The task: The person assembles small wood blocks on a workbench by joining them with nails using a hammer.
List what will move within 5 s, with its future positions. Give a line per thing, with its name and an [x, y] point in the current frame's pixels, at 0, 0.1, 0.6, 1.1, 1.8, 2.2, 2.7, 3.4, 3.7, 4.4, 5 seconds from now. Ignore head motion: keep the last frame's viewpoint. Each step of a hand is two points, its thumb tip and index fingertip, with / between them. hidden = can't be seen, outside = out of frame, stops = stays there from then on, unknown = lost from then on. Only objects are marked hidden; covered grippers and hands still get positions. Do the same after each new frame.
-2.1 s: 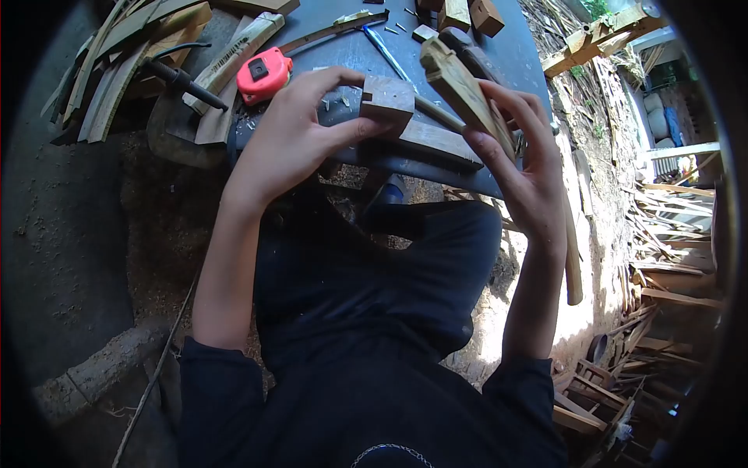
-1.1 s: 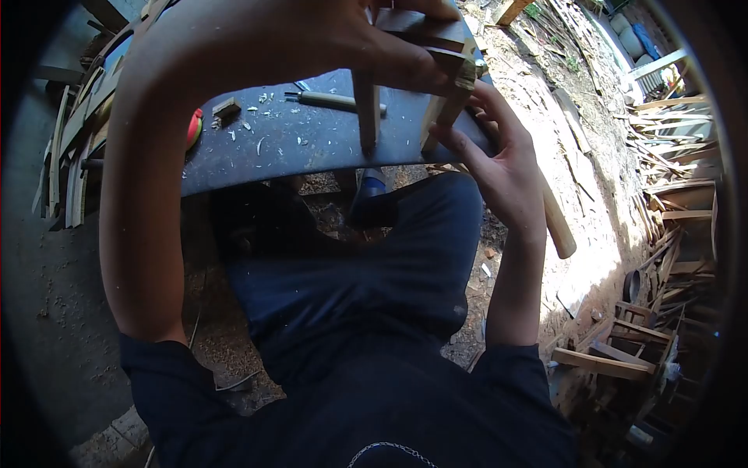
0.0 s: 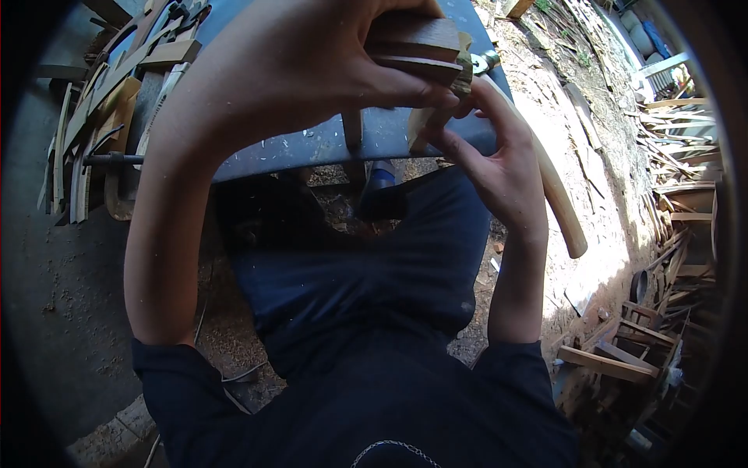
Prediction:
dark wooden L-shaped assembly: [409, 53] [410, 53] [375, 52] [215, 104] [195, 139] [210, 141] [253, 131] [254, 134] [254, 138] stops
pale wood block: [446, 99] [447, 100] [431, 90] [299, 81] [227, 119] [237, 126] [290, 110] [294, 112] [299, 108] [313, 99] [307, 100]
claw hammer with wooden handle: [538, 152] [538, 152] [538, 152] [538, 152] [538, 152] [538, 152] hidden hidden hidden [488, 57] [88, 88]
left hand: [457, 106]/[429, 48] [451, 102]/[429, 46] [420, 94]/[411, 31] [245, 119]/[232, 55] [209, 151]/[203, 108] [227, 157]/[219, 112] [278, 149]/[262, 96] [281, 148]/[266, 98] [280, 146]/[263, 97] [282, 144]/[264, 100] [283, 146]/[264, 105]
right hand: [434, 135]/[441, 72] [434, 135]/[442, 73] [432, 132]/[434, 71] [333, 117]/[306, 58] [238, 133]/[205, 116] [252, 140]/[224, 122] [310, 128]/[275, 106] [310, 131]/[276, 111] [317, 111]/[273, 79] [514, 70]/[522, 72] outside

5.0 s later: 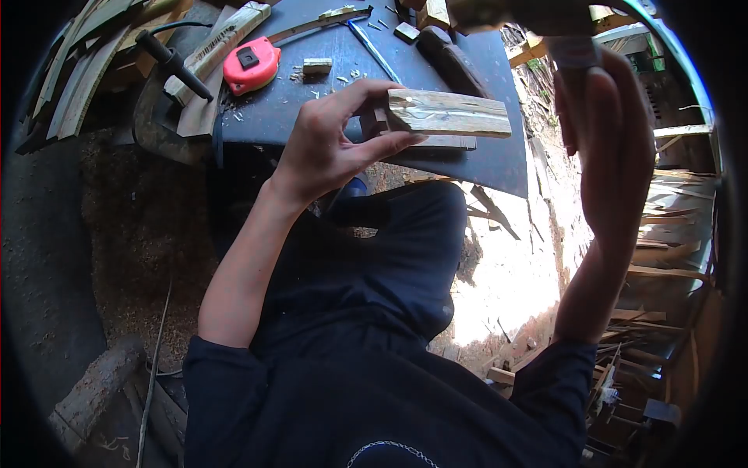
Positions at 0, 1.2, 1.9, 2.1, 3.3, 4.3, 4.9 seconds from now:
dark wooden L-shaped assembly: [379, 121] [379, 119] [380, 118] [377, 117] [380, 118] [384, 125] [393, 135]
pale wood block: [449, 113] [450, 114] [450, 113] [449, 113] [433, 119] [445, 104] [444, 105]
claw hammer with wooden handle: [573, 56] [524, 70] [520, 74] [560, 62] [491, 119] [571, 74] [522, 79]
left hand: [402, 139]/[400, 95] [408, 140]/[401, 95] [405, 141]/[399, 95] [402, 141]/[396, 93] [405, 140]/[399, 93] [417, 139]/[399, 94] [430, 142]/[400, 101]
right hand: [589, 79]/[554, 59] [542, 92]/[536, 78] [559, 100]/[537, 74] [562, 93]/[555, 68] [490, 137]/[492, 112] [552, 96]/[538, 78] [532, 115]/[525, 82]

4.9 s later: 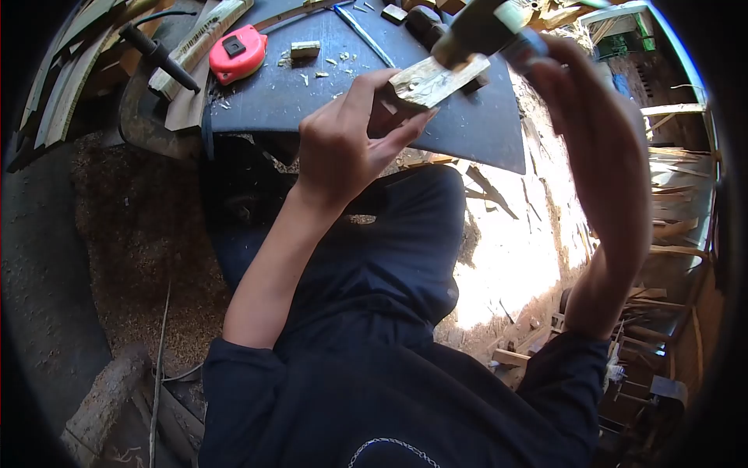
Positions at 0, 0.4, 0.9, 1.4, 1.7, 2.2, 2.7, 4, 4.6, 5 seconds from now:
dark wooden L-shaped assembly: [388, 112] [390, 115] [414, 127] [418, 132] [403, 132] [425, 132] [433, 135] stops
pale wood block: [438, 80] [440, 75] [443, 72] [436, 70] [422, 69] [418, 71] [424, 79] stops
claw hammer with wooden handle: [520, 44] [566, 32] [508, 89] [509, 96] [510, 97] [515, 139] [511, 128] [548, 137] [514, 144] [517, 153]
left hand: [426, 117]/[393, 77] [429, 117]/[396, 78] [463, 134]/[407, 72] [422, 69]/[391, 49] [447, 16]/[442, 33] [412, 11]/[424, 23] [392, 9]/[395, 5] [389, 22]/[378, 21] [385, 23]/[366, 17] [388, 19]/[377, 19]
right hand: [531, 82]/[522, 51] [563, 73]/[550, 46] [517, 111]/[525, 104] [521, 118]/[519, 110] [518, 122]/[518, 113] [505, 176]/[513, 137] [524, 167]/[528, 121] [524, 184]/[549, 135] [507, 187]/[533, 139] [508, 194]/[534, 142]

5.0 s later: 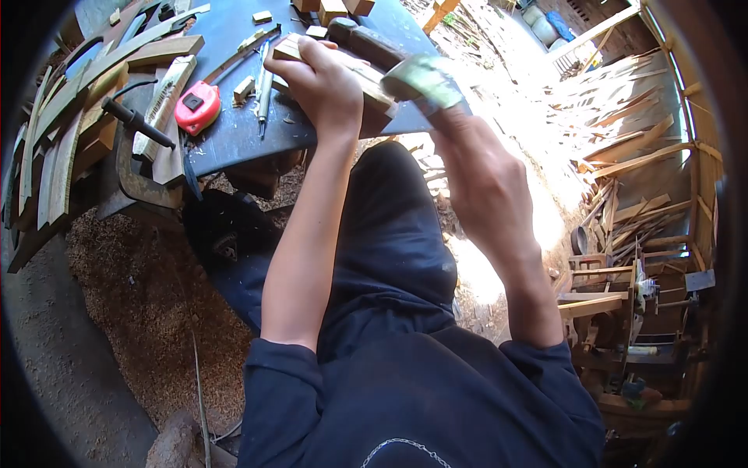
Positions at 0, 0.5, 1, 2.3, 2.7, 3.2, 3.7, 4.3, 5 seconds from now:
claw hammer with wooden handle: [435, 99] [440, 91] [511, 59] [499, 59] [463, 70] [510, 54] [494, 92] [462, 93] [440, 66]
right hand: [444, 135]/[443, 84] [451, 131]/[455, 74] [500, 105]/[507, 54] [491, 101]/[496, 52] [471, 111]/[469, 64] [506, 93]/[516, 43] [493, 120]/[499, 82] [441, 64]/[436, 44] [381, 128]/[394, 90]

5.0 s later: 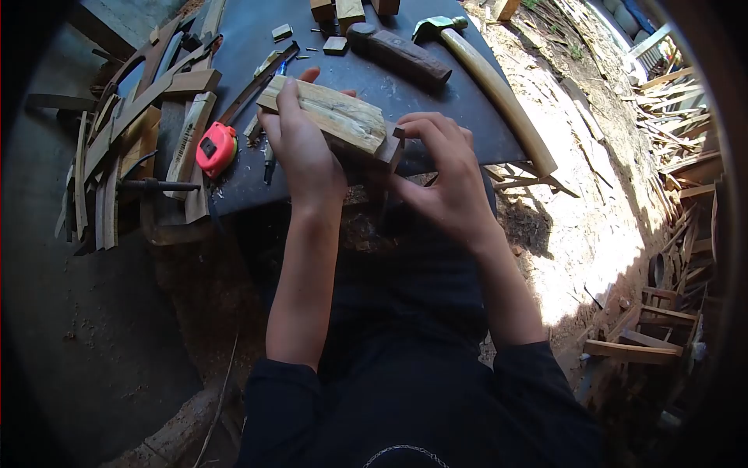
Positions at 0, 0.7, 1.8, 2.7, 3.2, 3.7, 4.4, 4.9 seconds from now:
dark wooden L-shaped assembly: [379, 159] [362, 53] [338, 59] [351, 57] [348, 62] [360, 64] stops
pale wood block: [330, 113] [318, 91] [297, 76] [313, 65] [322, 90] [309, 84] stops
three-block wooden assembly with crosspiece: [351, 8] [351, 8] [351, 8] [351, 8] [351, 8] [348, 2] outside outside
left hand: [286, 80]/[299, 80] [319, 101]/[299, 71] [327, 91]/[301, 37] [326, 81]/[300, 33] [271, 69]/[303, 44] [253, 88]/[288, 59] [264, 93]/[286, 64] [314, 115]/[300, 60]
right hand: [385, 177]/[401, 128] [376, 80]/[370, 31] [351, 94]/[363, 42] [336, 144]/[385, 45] [455, 21]/outside [337, 9]/[367, 7] [341, 2]/[368, 15] outside

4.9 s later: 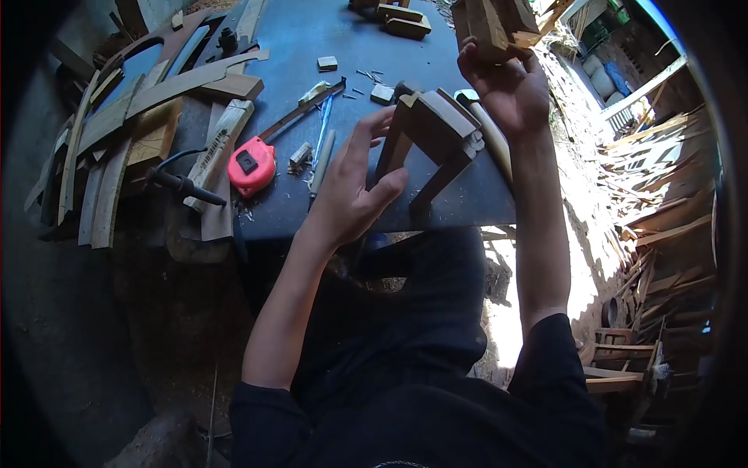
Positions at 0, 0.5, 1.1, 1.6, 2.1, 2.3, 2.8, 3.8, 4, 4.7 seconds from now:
dark wooden L-shaped assembly: [442, 131] [429, 132] [403, 142] [422, 139] [421, 140] [419, 136] [406, 140] [404, 141] [422, 129] [387, 143]
pale wood block: [395, 140] [390, 129] [361, 142] [381, 133] [383, 138] [385, 141] [372, 133] [358, 127] [359, 123] [359, 135]
three-block wooden assembly with crosspiece: [493, 21] [551, 53] [523, 61] [483, 50] [466, 42] [466, 41] [462, 46] [456, 66] [460, 59] [444, 70]
left hand: [409, 168]/[393, 110] [419, 166]/[408, 137] [400, 149]/[398, 127] [402, 153]/[391, 144] [398, 160]/[392, 128] [398, 157]/[391, 124] [397, 147]/[385, 136] [398, 156]/[384, 137] stops
right hand: [513, 46]/[473, 32] [547, 89]/[542, 66] [497, 116]/[506, 69] [455, 115]/[482, 64] [448, 115]/[464, 69] [449, 114]/[461, 76] [442, 127]/[460, 92] [439, 151]/[471, 93] [456, 132]/[455, 96] [438, 147]/[460, 97]

